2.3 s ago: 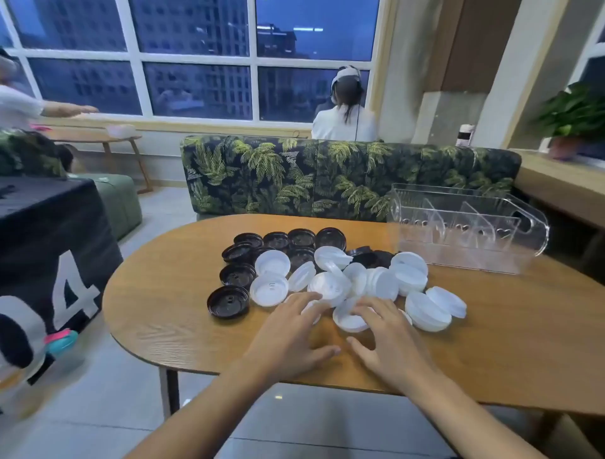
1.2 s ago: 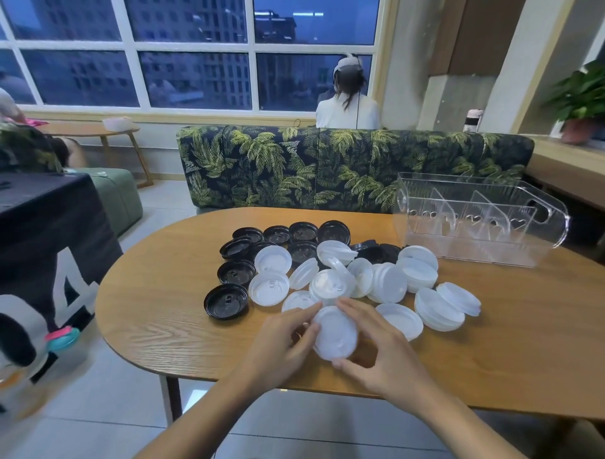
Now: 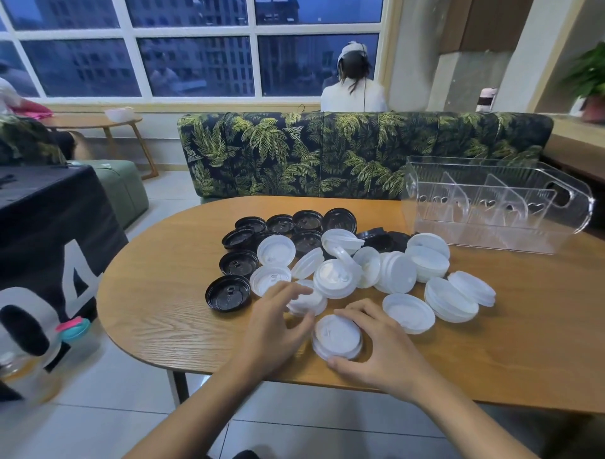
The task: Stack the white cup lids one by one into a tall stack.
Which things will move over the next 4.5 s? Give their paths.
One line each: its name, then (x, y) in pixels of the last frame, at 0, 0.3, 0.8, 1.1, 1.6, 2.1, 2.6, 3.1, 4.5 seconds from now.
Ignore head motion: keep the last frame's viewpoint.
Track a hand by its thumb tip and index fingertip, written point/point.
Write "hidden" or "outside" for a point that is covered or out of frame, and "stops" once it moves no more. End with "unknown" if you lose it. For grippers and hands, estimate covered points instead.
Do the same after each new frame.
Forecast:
white cup lid: (306, 299) (306, 297) (305, 303) (325, 323) (333, 324) (339, 329) (338, 328) (341, 330) hidden
white cup lid: (335, 276) (335, 276) (335, 276) (335, 276) (335, 276) (335, 276) (335, 276) (335, 276) (336, 316)
left hand: (312, 312)/(311, 294) (322, 308)/(310, 282) (327, 312)/(306, 286) (348, 337)/(325, 310) (347, 342)/(331, 313) (351, 348)/(325, 326) (353, 343)/(324, 320) (344, 292)/(320, 281) (322, 336)/(340, 295)
right hand: (326, 361)/(331, 311) (330, 357)/(332, 310) (328, 354)/(334, 311) (325, 354)/(331, 305) (325, 359)/(337, 299) (328, 359)/(334, 302) (330, 358)/(338, 297) (332, 354)/(336, 301) (329, 352)/(351, 278)

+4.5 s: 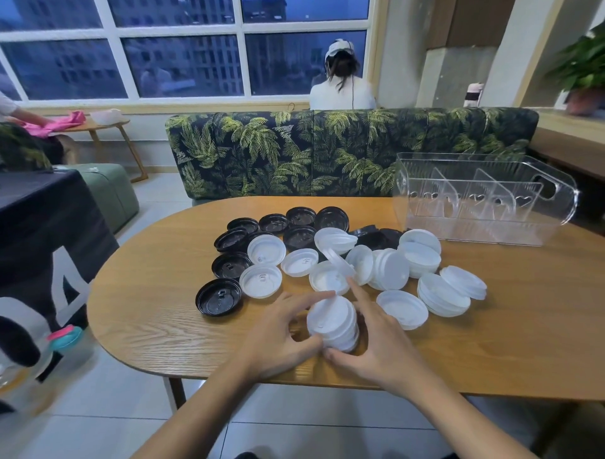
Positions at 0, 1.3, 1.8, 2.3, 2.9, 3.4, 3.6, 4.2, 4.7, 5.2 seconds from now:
white cup lid: (260, 280) (260, 280) (259, 278) (292, 298) (298, 293) (298, 294) (319, 311) (330, 318) (330, 318) (337, 318)
left hand: (317, 335)/(334, 294) (328, 342)/(322, 294) (281, 290)/(282, 274) (286, 321)/(304, 273) (304, 312)/(294, 268) (304, 303)/(286, 281) (328, 324)/(307, 302) (347, 333)/(325, 309) (339, 331)/(324, 300) (351, 337)/(327, 311)
right hand: (324, 351)/(344, 276) (323, 355)/(330, 302) (323, 354)/(330, 302) (323, 354)/(331, 302) (323, 353)/(332, 303) (323, 352)/(333, 306) (323, 353)/(332, 303) (321, 351)/(334, 294) stops

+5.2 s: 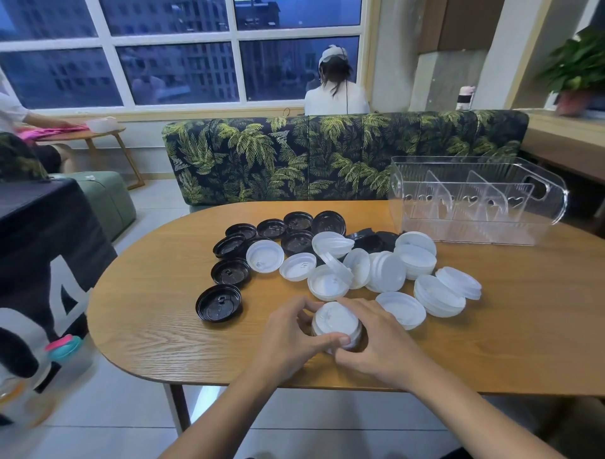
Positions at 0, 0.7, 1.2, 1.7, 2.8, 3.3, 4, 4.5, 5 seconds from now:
white cup lid: (336, 321) (354, 319) (355, 318) hidden hidden hidden hidden hidden hidden
white cup lid: (337, 268) (339, 269) (327, 279) (344, 310) (351, 315) stops
left hand: (350, 339)/(325, 314) (354, 277)/(330, 237) (339, 293)/(323, 265) (356, 333)/(335, 309) (364, 335)/(346, 297) (359, 332)/(346, 288) (360, 334)/(344, 302) (364, 334)/(345, 302) (360, 328)/(343, 297)
right hand: (333, 348)/(334, 297) (342, 343)/(351, 290) (342, 344)/(355, 285) (342, 342)/(350, 288) (342, 345)/(354, 285) stops

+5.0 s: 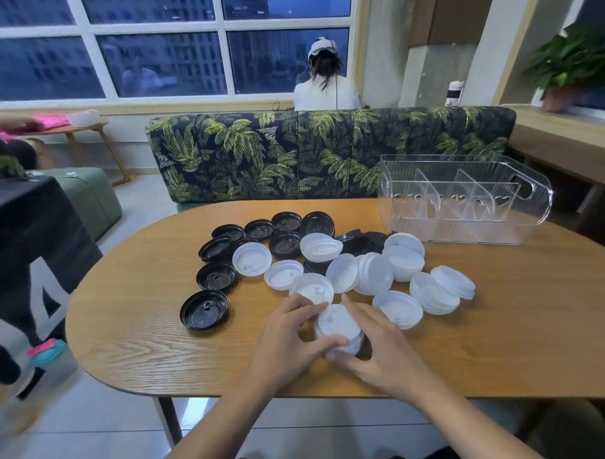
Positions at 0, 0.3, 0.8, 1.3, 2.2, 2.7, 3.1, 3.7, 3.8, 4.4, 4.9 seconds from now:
white cup lid: (311, 289) (313, 292) (307, 297) (314, 293) (335, 318) (337, 320) (340, 320) stops
left hand: (347, 335)/(330, 303) (307, 318)/(314, 297) (311, 321)/(305, 317) (304, 299)/(297, 269) (333, 327)/(328, 291) (352, 339)/(331, 303) (351, 337)/(332, 305) (349, 335)/(329, 304) (350, 336)/(329, 304) (331, 312)/(323, 298) (309, 314)/(307, 311)

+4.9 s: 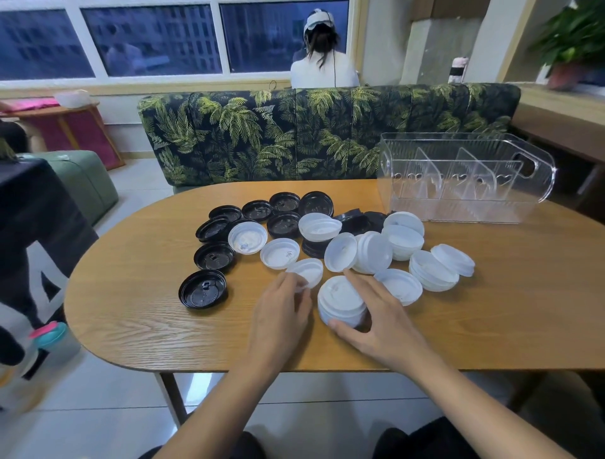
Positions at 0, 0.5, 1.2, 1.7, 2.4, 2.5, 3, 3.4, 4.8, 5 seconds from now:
white cup lid: (305, 274) (304, 269) (322, 296) (334, 295) (333, 296) (335, 297) (334, 297) (334, 298) (332, 293) (326, 291)
left hand: (308, 292)/(306, 290) (293, 272)/(290, 250) (338, 298)/(325, 279) (333, 314)/(327, 261) (341, 314)/(327, 261) (342, 313)/(328, 261) (337, 308)/(325, 261) (339, 312)/(330, 273) (310, 297)/(317, 275) (284, 283)/(295, 268)
right hand: (331, 321)/(345, 267) (332, 320)/(345, 264) (327, 328)/(331, 274) (330, 326)/(337, 268) (330, 327)/(335, 271) (330, 326)/(336, 269) (329, 328)/(336, 269) (328, 328)/(334, 272) (327, 320)/(329, 271) (319, 317)/(323, 269)

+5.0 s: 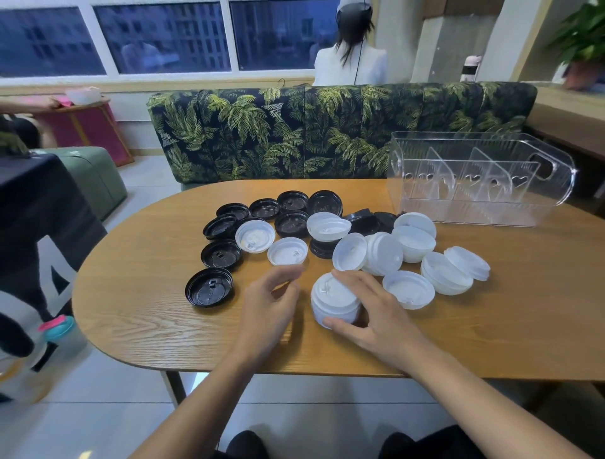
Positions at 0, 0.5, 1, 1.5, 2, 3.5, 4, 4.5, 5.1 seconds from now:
white cup lid: (335, 292) (327, 282) (329, 283) (327, 282) (329, 284) hidden hidden hidden hidden
white cup lid: (287, 252) (288, 255) (296, 257) (289, 254) (303, 266) (323, 282) stops
white cup lid: (255, 236) (255, 236) (255, 236) (255, 236) (255, 236) (255, 236) (255, 236) (265, 250) (286, 266)
left hand: (292, 283)/(302, 268) (292, 268)/(289, 254) (286, 261)/(281, 238) (270, 257)/(275, 232) (278, 260)/(286, 240) (330, 296)/(317, 275) (282, 266)/(281, 247) (271, 266)/(273, 255) (273, 263)/(272, 248)
right hand: (327, 319)/(332, 270) (316, 305)/(327, 260) (319, 304)/(329, 263) (316, 304)/(327, 251) (316, 306)/(328, 246) (313, 308)/(327, 254) (314, 307)/(329, 253) stops

